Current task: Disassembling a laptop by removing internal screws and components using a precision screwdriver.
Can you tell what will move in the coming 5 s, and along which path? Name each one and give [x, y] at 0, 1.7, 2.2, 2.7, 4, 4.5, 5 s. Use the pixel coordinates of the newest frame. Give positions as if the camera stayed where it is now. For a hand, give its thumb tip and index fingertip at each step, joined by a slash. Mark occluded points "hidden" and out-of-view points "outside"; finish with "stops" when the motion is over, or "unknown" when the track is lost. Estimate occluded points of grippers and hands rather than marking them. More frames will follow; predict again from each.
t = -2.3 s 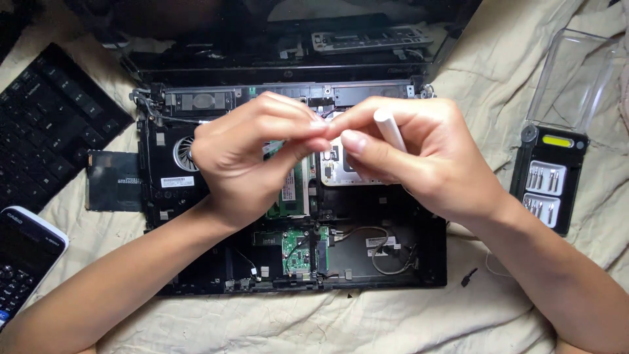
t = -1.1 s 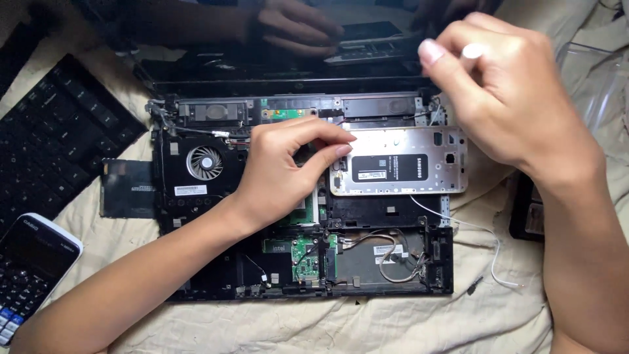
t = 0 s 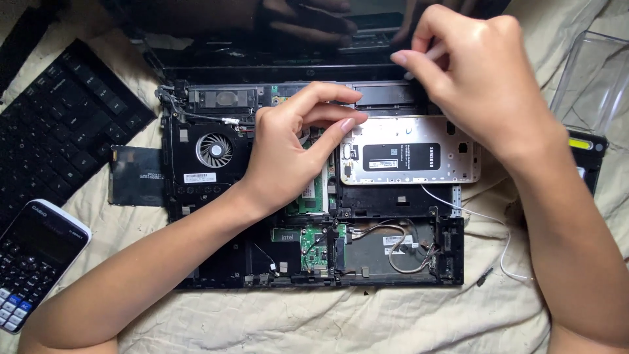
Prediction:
left hand: [358, 122]/[359, 102] [359, 150]/[353, 124] [351, 148]/[344, 123] [351, 148]/[344, 121] [348, 138]/[339, 118] stops

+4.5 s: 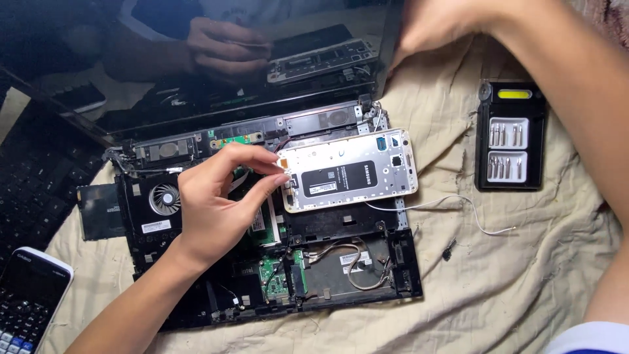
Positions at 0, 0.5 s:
right hand: [381, 70]/[391, 60] [386, 54]/[399, 53]

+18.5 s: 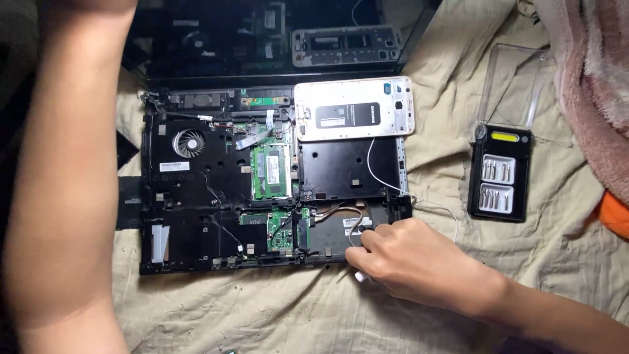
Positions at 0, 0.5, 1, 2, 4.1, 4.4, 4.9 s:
white precision screwdriver: [362, 276] [361, 281] [350, 274] [383, 149] hidden [438, 135] [431, 134]
right hand: [377, 254]/[371, 258] [370, 260]/[368, 263] [368, 265]/[360, 259] [332, 167]/[351, 154] unknown

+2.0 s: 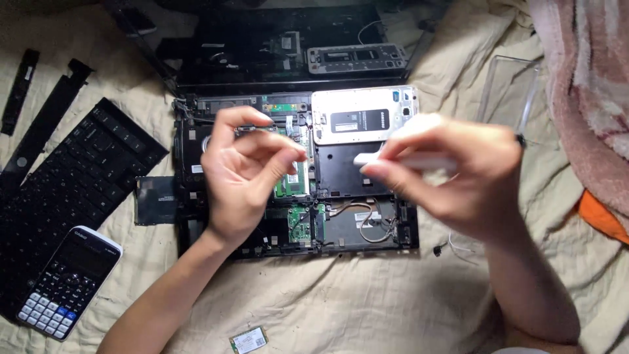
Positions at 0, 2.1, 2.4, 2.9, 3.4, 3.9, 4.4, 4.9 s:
white precision screwdriver: [408, 160] hidden [452, 147] [446, 146] [351, 169] [348, 168] stops
left hand: [296, 153]/[266, 129] [294, 162]/[279, 143] [298, 173]/[285, 152] [290, 151]/[280, 140] [300, 158]/[289, 154] stops

